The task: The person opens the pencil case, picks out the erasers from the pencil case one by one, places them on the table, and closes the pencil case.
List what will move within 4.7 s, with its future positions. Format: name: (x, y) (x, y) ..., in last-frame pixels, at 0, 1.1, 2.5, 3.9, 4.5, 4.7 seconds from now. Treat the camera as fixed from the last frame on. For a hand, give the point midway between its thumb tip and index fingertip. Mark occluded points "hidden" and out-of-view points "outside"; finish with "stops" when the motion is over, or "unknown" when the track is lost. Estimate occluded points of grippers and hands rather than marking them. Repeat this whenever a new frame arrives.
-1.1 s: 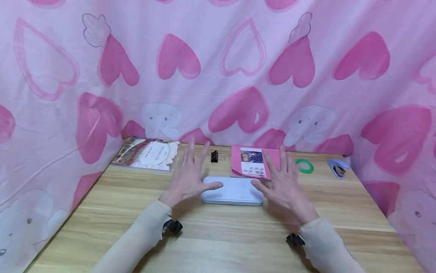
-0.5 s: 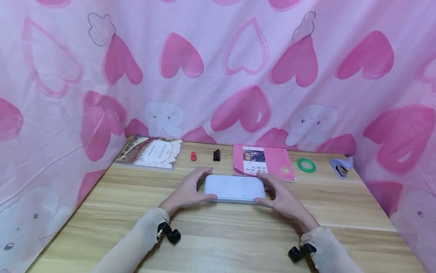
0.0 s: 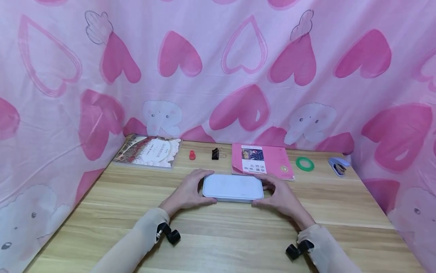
black eraser: hidden hidden (264, 174) (303, 189) stops
right hand: (254, 189) (248, 189) (267, 175) (295, 186) (253, 191) (254, 192)

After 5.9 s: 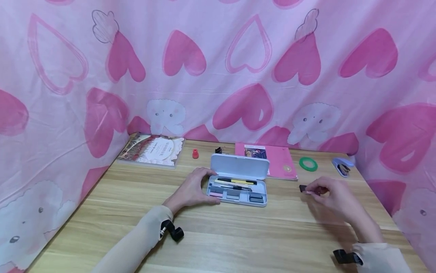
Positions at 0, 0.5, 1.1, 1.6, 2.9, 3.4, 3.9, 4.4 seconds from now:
pink patterned eraser: (311, 193) (311, 203) stops
blue-gray eraser: (256, 195) (256, 195) (256, 195) (255, 195) (282, 180) (287, 185) (287, 186) hidden
right hand: (310, 195) (308, 207) (279, 178) (254, 196) (280, 183) (288, 187) (286, 183) (272, 181)

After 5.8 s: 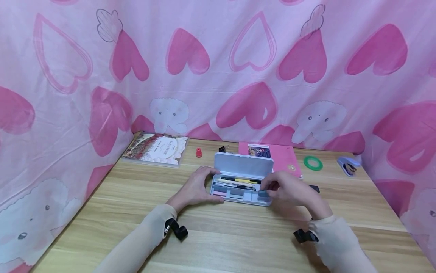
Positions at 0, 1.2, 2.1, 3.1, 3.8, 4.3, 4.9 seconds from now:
rounded blue-gray eraser: (263, 194) (292, 202) (296, 203) stops
gray rectangular eraser: (237, 192) (237, 192) (237, 192) (237, 192) (316, 206) (319, 217) (320, 220)
right hand: (265, 195) (295, 203) (259, 179) (238, 193) (318, 207) (326, 221) (323, 223)

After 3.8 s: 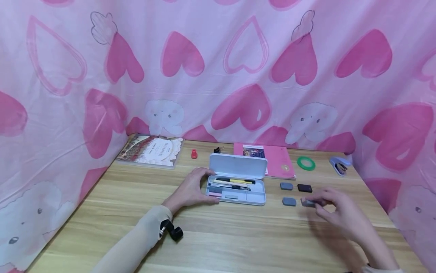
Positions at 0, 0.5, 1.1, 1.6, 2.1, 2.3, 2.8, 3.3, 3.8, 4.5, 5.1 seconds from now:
gray rectangular eraser: (309, 204) (312, 215) (313, 218) stops
narrow light gray eraser: (232, 196) (232, 196) (232, 196) (232, 196) (232, 196) (229, 196) (230, 195) hidden hidden (278, 187) (318, 232)
right hand: (311, 205) (319, 218) (316, 221) (275, 191) (228, 188) (223, 192) (226, 194) (224, 199) (225, 198) (275, 192) (316, 235)

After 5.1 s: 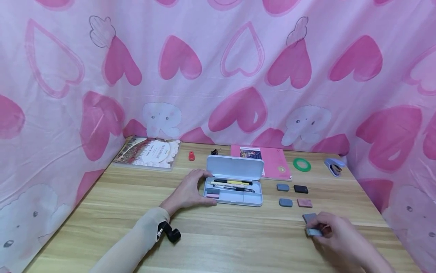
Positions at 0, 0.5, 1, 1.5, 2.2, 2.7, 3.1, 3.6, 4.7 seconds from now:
dark blue-gray eraser: (213, 192) (213, 192) (213, 192) (213, 192) (215, 191) (219, 185) (252, 187) (286, 209) (288, 216)
right hand: (312, 235) (305, 226) (248, 186) (219, 190) (211, 194) (219, 189) (254, 189) (289, 213) (266, 186)

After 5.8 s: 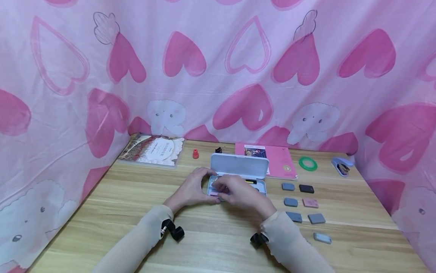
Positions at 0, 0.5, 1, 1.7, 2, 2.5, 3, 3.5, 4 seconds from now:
pink-purple eraser: (215, 194) (216, 193) (215, 194) (227, 183) (245, 180) (280, 200) (299, 232) (299, 236) (299, 236)
right hand: (214, 193) (212, 195) (212, 196) (224, 185) (242, 183) (277, 203) (295, 238) (294, 221) (278, 174)

